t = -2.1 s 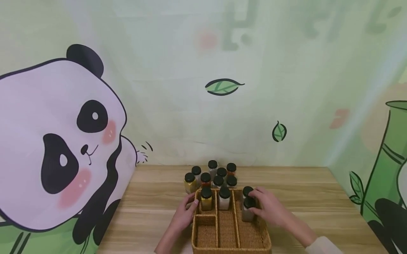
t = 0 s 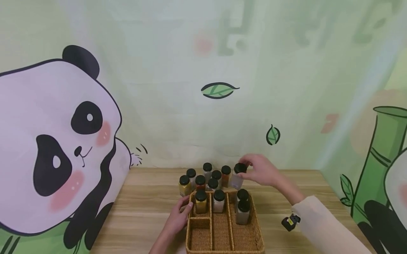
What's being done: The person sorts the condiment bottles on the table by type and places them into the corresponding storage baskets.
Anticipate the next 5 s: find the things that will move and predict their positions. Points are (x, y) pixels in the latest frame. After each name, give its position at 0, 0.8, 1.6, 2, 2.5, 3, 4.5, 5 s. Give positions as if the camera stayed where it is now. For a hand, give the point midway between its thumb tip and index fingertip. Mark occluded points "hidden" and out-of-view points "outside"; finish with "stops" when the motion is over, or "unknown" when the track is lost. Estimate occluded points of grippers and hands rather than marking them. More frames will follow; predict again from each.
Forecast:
gray spice jar with black lid: (238, 176) (246, 218) (246, 226) stops
right hand: (233, 167) (240, 206) (238, 213) (238, 212) (235, 192) (224, 167) stops

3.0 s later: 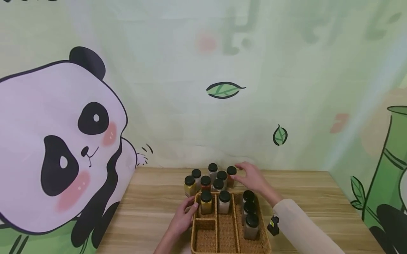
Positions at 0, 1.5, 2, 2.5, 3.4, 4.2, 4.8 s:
orange-red spice jar with black lid: (231, 176) (237, 178) (238, 176) (212, 216) (204, 229) stops
right hand: (229, 167) (231, 169) (230, 166) (205, 203) (198, 216) (206, 198) (230, 178)

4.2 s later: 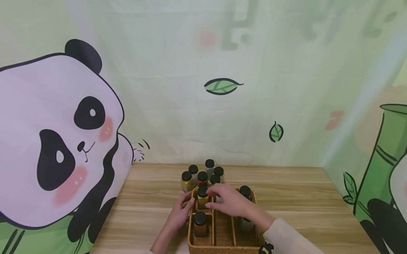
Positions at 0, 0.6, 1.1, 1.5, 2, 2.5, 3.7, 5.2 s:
left hand: (192, 189) (192, 190) (192, 189) (192, 190) (192, 189) (192, 189) (182, 168) (191, 177)
right hand: (203, 194) (227, 174) (247, 181) (249, 192) stops

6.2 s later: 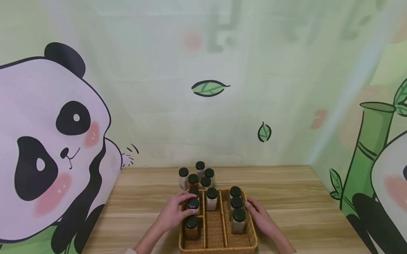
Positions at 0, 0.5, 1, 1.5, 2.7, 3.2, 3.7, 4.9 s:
red spice jar with black lid: (193, 182) (193, 182) (193, 182) (193, 182) (192, 183) (185, 180) (181, 185) (191, 233)
left hand: (196, 197) (195, 199) (192, 193) (189, 174) (193, 176) (186, 170) (182, 172) (194, 221)

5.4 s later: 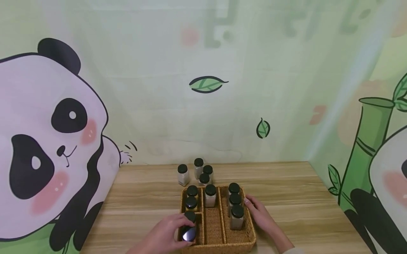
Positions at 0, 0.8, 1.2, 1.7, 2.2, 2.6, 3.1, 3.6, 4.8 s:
left hand: (193, 227) (193, 228) (192, 228) (190, 227) (191, 223) (186, 189) (180, 166) (183, 165) (183, 168)

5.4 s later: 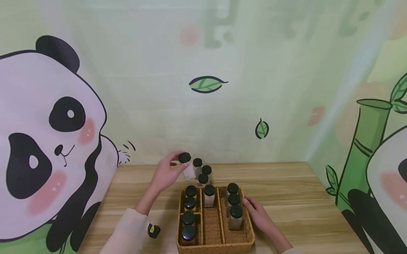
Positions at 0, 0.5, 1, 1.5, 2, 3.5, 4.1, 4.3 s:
white spice jar with black lid: (187, 166) (209, 197) (212, 206) stops
left hand: (187, 156) (208, 185) (211, 194) (211, 196) (210, 196) (208, 185) (203, 172) (202, 173)

